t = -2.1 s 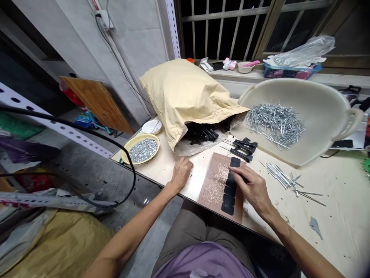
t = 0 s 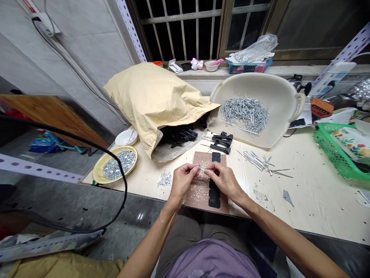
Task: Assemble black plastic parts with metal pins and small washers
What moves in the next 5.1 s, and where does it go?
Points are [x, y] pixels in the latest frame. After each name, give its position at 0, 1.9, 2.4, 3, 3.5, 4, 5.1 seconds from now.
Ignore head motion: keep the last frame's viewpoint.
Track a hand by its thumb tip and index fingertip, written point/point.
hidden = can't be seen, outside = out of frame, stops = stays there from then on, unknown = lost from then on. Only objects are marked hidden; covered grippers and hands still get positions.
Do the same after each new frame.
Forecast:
black plastic part with metal pin: [219, 175] [249, 164] [249, 176] [254, 183] [252, 177] stops
black plastic part with metal pin: [220, 148] [220, 148] [220, 148] [220, 148] [220, 148] [225, 147] [225, 178]
right hand: [206, 171]/[206, 173] [221, 168]/[220, 173] [219, 179]/[220, 184] [220, 180]/[222, 183] [234, 168]/[235, 171] [204, 145]/[206, 146] [195, 171]/[188, 166]

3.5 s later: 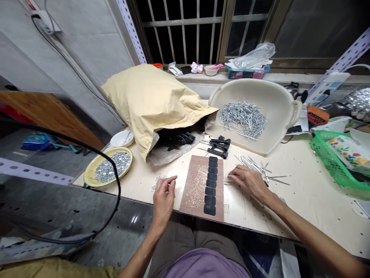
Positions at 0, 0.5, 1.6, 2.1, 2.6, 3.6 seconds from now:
black plastic part with metal pin: [217, 153] [222, 151] [220, 183] [225, 185] [229, 184] [229, 186]
left hand: [174, 181]/[176, 177] [160, 183]/[162, 179] [179, 169]/[180, 170] [185, 171]/[185, 169] [188, 172]/[189, 171] [192, 172]/[192, 172]
right hand: [231, 174]/[231, 176] [202, 149]/[203, 149] [191, 176]/[184, 170] [196, 176]/[192, 173] [198, 176]/[198, 178] [199, 177]/[200, 177]

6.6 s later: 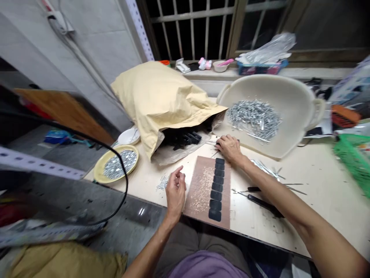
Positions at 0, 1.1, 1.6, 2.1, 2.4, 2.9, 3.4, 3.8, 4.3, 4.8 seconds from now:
black plastic part with metal pin: [223, 147] [226, 184] [234, 189] [237, 188] [237, 190] [239, 189] [240, 189] [239, 192] [232, 191] [242, 192]
left hand: [183, 175]/[182, 167] [182, 171]/[181, 173] [191, 170]/[189, 172] [194, 172]/[195, 169] [195, 171]/[195, 171] [196, 172]/[195, 169] [198, 174]/[197, 172] [198, 177]/[197, 176] [198, 178]/[197, 179] [200, 177]/[199, 180]
right hand: [216, 145]/[218, 144] [200, 177]/[191, 171] [203, 179]/[196, 172] [206, 178]/[204, 177] [206, 177]/[203, 177] [207, 178]/[206, 177] [208, 178]/[208, 179] [207, 180]/[207, 182] stops

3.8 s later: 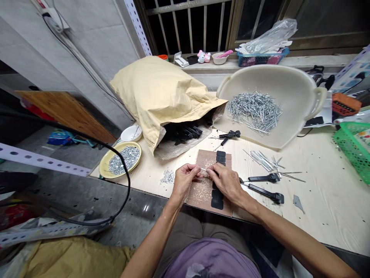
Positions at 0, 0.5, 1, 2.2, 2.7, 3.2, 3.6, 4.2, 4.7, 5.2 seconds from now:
black plastic part with metal pin: [239, 180] [232, 179] [242, 179] [234, 180] [238, 177] [248, 168] [252, 175] [247, 187] [255, 173] [264, 181]
left hand: [200, 168]/[199, 168] [200, 169]/[199, 170] [202, 169]/[200, 172] [201, 166]/[200, 168] [207, 164]/[209, 166] [204, 166]/[206, 162] stops
right hand: [209, 171]/[209, 173] [208, 172]/[211, 177] [210, 172]/[211, 174] [213, 175]/[210, 169] [222, 172]/[221, 172] [234, 161]/[234, 161] [234, 171]/[234, 173] [231, 174]/[231, 179] [231, 168]/[231, 173] [250, 178]/[251, 179]

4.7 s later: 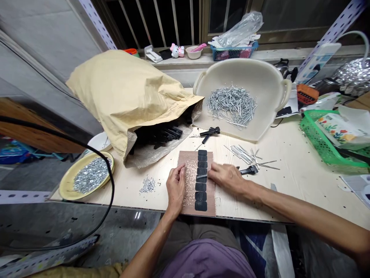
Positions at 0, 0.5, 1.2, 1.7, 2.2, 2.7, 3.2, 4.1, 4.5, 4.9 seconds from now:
black plastic part with metal pin: [235, 170] [244, 176] [254, 177] stops
black plastic part with metal pin: [209, 132] [209, 132] [214, 133] [214, 159] [204, 185] [222, 192] [227, 192] [212, 192] [235, 167] [238, 159]
left hand: [184, 170]/[186, 165] [184, 170]/[186, 165] [140, 189]/[142, 182] [145, 179]/[149, 181] [167, 174]/[169, 173] [173, 177]/[173, 175] [181, 178]/[183, 173] [186, 179]/[187, 176] [185, 179]/[182, 167] [183, 178]/[180, 168]
right hand: [212, 168]/[213, 172] [230, 176]/[231, 176] [201, 136]/[200, 136] [203, 157]/[198, 152] [184, 181]/[177, 176] [189, 181]/[186, 177] [193, 180]/[194, 179] [194, 179]/[193, 184] [209, 159]/[210, 160] [208, 165]/[209, 168]

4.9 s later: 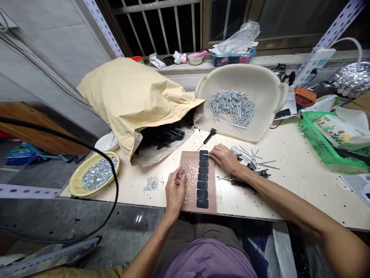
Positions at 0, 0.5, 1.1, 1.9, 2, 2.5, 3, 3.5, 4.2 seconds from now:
black plastic part with metal pin: [237, 158] [230, 173] [236, 165] [229, 177] stops
black plastic part with metal pin: [209, 137] [209, 137] [209, 137] [215, 138] [214, 142] [214, 174] [212, 183] [215, 182] [222, 181]
left hand: [186, 177]/[182, 168] [185, 177]/[181, 168] [185, 176]/[181, 168] [152, 183]/[155, 179] [153, 181]/[156, 179] [159, 176]/[160, 177] [170, 171]/[171, 172] [175, 170]/[174, 171] [181, 173]/[181, 170]
right hand: [210, 164]/[210, 168] [207, 172]/[207, 176] [209, 172]/[209, 175] [202, 145]/[202, 145] [204, 143]/[201, 142] [186, 171]/[179, 167] [183, 176]/[175, 172] [186, 174]/[179, 170] [190, 175]/[189, 176]

